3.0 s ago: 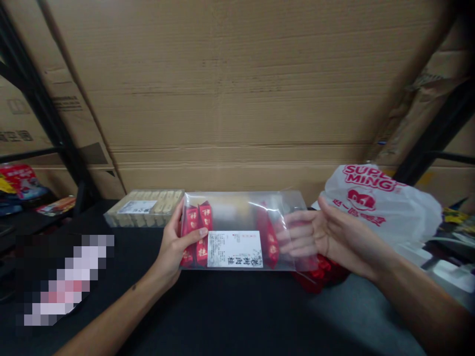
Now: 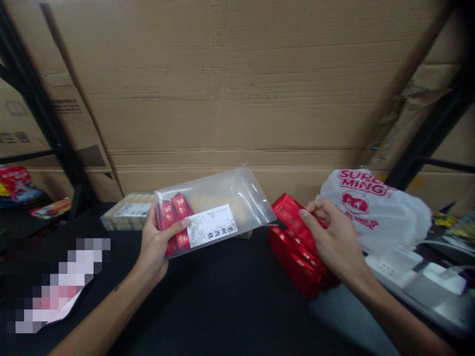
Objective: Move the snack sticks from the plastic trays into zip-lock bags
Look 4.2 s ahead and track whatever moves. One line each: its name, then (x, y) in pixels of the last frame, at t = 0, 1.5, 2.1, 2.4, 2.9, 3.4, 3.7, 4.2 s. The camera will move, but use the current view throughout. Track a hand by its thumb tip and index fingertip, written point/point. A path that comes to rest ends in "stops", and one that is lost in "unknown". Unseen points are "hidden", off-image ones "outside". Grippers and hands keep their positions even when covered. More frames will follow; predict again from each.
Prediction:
clear zip-lock bag with white label: (212, 210) (262, 252) (216, 209) (220, 212) (239, 232) (246, 244) (232, 220) (215, 210)
red snack stick packet: (183, 220) (207, 244) (187, 218) (185, 222) (199, 236) (206, 241) (195, 229) (185, 223)
red snack stick packet: (294, 217) (229, 244) (203, 213) (203, 215) hidden hidden hidden hidden
red snack stick packet: hidden hidden (282, 238) (298, 223) (237, 242) (226, 239) (213, 224) (202, 216)
left hand: (191, 226)/(172, 198) (215, 248)/(201, 213) (193, 221)/(177, 202) (195, 223)/(178, 202) (208, 235)/(187, 205) (214, 243)/(199, 210) (203, 231)/(186, 204) (194, 224)/(177, 202)
right hand: (301, 212)/(305, 215) (333, 218)/(252, 228) (285, 247)/(296, 253) (303, 213)/(312, 227) (297, 210)/(279, 230) (286, 223)/(251, 236) (298, 214)/(296, 225) (277, 244)/(269, 230)

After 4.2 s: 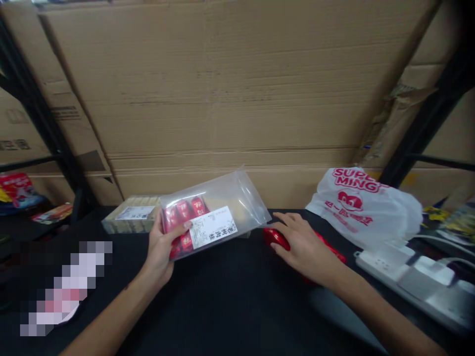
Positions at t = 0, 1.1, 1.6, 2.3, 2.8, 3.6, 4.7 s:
clear zip-lock bag with white label: (214, 212) (204, 207) (230, 223) (246, 239) (218, 214) (238, 235) (251, 249)
red snack stick packet: (185, 224) (177, 220) (190, 231) (203, 243) (186, 226) (200, 237) (207, 245)
red snack stick packet: (201, 218) (193, 212) (208, 227) (223, 239) (201, 218) (219, 232) (225, 243)
red snack stick packet: (278, 238) (275, 257) (282, 220) (256, 238) (231, 214) (247, 233) hidden
red snack stick packet: hidden hidden hidden hidden (288, 240) (276, 235) (260, 250)
left hand: (193, 225)/(177, 204) (186, 220)/(168, 204) (198, 230)/(184, 207) (211, 243)/(196, 212) (195, 227)/(182, 208) (208, 241)/(190, 209) (214, 246)/(197, 210)
right hand: (275, 243)/(267, 229) (274, 274)/(268, 246) (297, 227)/(291, 203) (298, 217)/(289, 221) (288, 235)/(291, 239) (284, 225)/(292, 230) (279, 253)/(273, 255)

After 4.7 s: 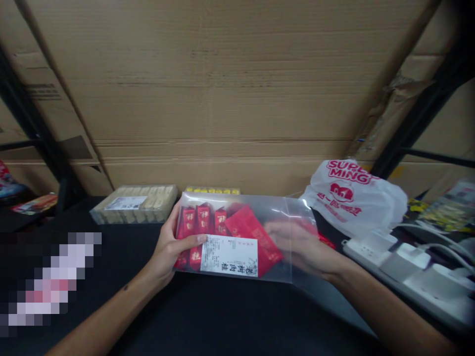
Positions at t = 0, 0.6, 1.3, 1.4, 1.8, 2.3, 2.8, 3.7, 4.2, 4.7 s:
clear zip-lock bag with white label: (245, 237) (243, 234) (217, 206) (219, 206) (224, 221) (224, 221) (231, 222) (232, 219) (222, 213) (229, 223)
red snack stick packet: (201, 234) (201, 235) (182, 218) (182, 219) (195, 227) (195, 226) (192, 226) (192, 229) (186, 223) (193, 229)
red snack stick packet: (220, 232) (219, 232) (198, 209) (199, 210) (213, 220) (213, 220) (210, 220) (209, 222) (203, 213) (210, 223)
red snack stick packet: (254, 238) (237, 233) (215, 205) (216, 205) (230, 217) (229, 217) (227, 217) (224, 218) (217, 209) (226, 220)
red snack stick packet: hidden hidden (282, 226) (282, 226) (286, 206) (270, 211) (265, 215) (240, 217) (231, 207) (241, 218)
red snack stick packet: hidden hidden hidden hidden hidden hidden hidden hidden (297, 222) (256, 229)
left hand: (208, 235)/(191, 200) (207, 235)/(191, 202) (190, 218)/(173, 194) (190, 218)/(173, 195) (201, 225)/(180, 197) (202, 228)/(184, 199) (201, 228)/(186, 200) (201, 226)/(188, 200) (196, 220)/(179, 198) (202, 226)/(183, 197)
right hand: (273, 241)/(267, 244) (266, 239)/(262, 246) (283, 230)/(292, 232) (283, 228)/(293, 230) (295, 207)/(301, 207) (274, 219)/(275, 216) (277, 224)/(268, 224) (292, 207)/(292, 216) (294, 214)/(299, 219) (298, 202)/(278, 217)

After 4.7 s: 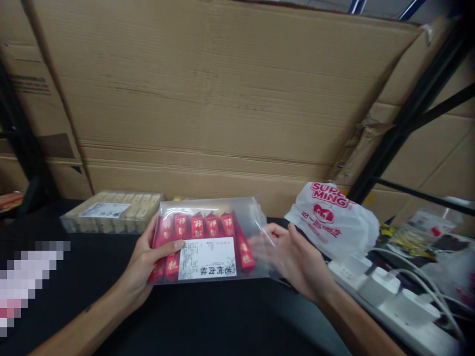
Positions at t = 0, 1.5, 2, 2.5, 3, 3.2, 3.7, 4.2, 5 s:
clear zip-lock bag with white label: (217, 240) (213, 240) (220, 247) (222, 248) (216, 250) (214, 252) (221, 248) (223, 246) (225, 244)
red snack stick packet: (177, 244) (178, 243) (185, 249) (186, 250) (188, 252) (192, 255) (189, 251) (187, 249) (187, 248)
red snack stick packet: (197, 238) (196, 237) (203, 245) (204, 245) (206, 248) (210, 251) (208, 246) (206, 243) (205, 242)
red snack stick packet: (213, 236) (212, 235) (217, 244) (219, 244) (221, 247) (223, 249) (223, 243) (220, 240) (220, 239)
red snack stick packet: (229, 235) (225, 234) (232, 243) (234, 244) (234, 247) (237, 248) (235, 242) (233, 240) (233, 239)
red snack stick packet: hidden (262, 238) (255, 246) (255, 251) (257, 251) (253, 246) (256, 245) stops
red snack stick packet: hidden hidden hidden hidden (295, 255) (295, 255) (291, 246) (289, 240) (285, 239)
left hand: (188, 242)/(171, 209) (188, 244)/(174, 211) (195, 249)/(175, 212) (195, 254)/(180, 215) (194, 258)/(178, 214) (198, 256)/(176, 212) (197, 251)/(176, 215) (195, 249)/(176, 214) (192, 249)/(176, 214)
right hand: (286, 222)/(266, 237) (266, 238)/(273, 221) (283, 227)/(262, 227) (270, 238)/(265, 218) (270, 249)/(265, 214) (247, 257)/(256, 220) (298, 225)/(277, 208) (287, 235)/(286, 231) (289, 226)/(293, 234)

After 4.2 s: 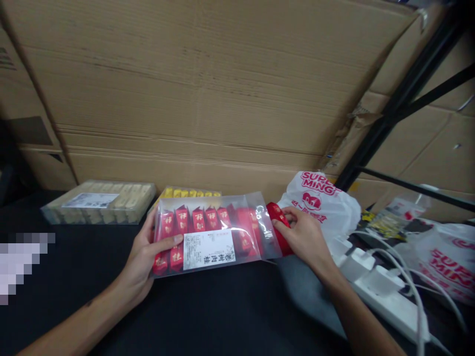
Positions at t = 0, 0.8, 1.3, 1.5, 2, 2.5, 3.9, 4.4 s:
clear zip-lock bag with white label: (215, 233) (217, 231) (218, 236) (219, 234) (222, 245) (215, 236) (210, 227) (213, 230)
red snack stick packet: (180, 237) (179, 237) (181, 239) (180, 239) (185, 245) (177, 241) (171, 234) (176, 240)
red snack stick packet: (199, 231) (198, 230) (200, 234) (199, 232) (205, 240) (196, 234) (190, 228) (194, 232)
red snack stick packet: (213, 228) (213, 227) (214, 231) (214, 229) (219, 240) (211, 232) (205, 224) (209, 228)
red snack stick packet: (226, 227) (225, 226) (229, 229) (229, 228) (233, 238) (225, 230) (218, 221) (222, 224)
red snack stick packet: (278, 226) (275, 225) (268, 231) (270, 231) (248, 244) (238, 238) (232, 226) (236, 223)
red snack stick packet: hidden hidden hidden hidden hidden hidden (267, 213) (249, 217)
left hand: (187, 237)/(167, 204) (185, 237)/(167, 204) (188, 238)/(169, 205) (187, 237)/(170, 206) (189, 245)/(174, 208) (185, 237)/(167, 205) (180, 233)/(161, 201) (179, 231)/(156, 204)
right hand: (276, 222)/(276, 218) (279, 213)/(283, 221) (272, 218)/(276, 222) (268, 219)/(272, 224) (258, 228)/(259, 233) (253, 236)/(249, 238) (270, 214)/(272, 217) (256, 233)/(249, 211)

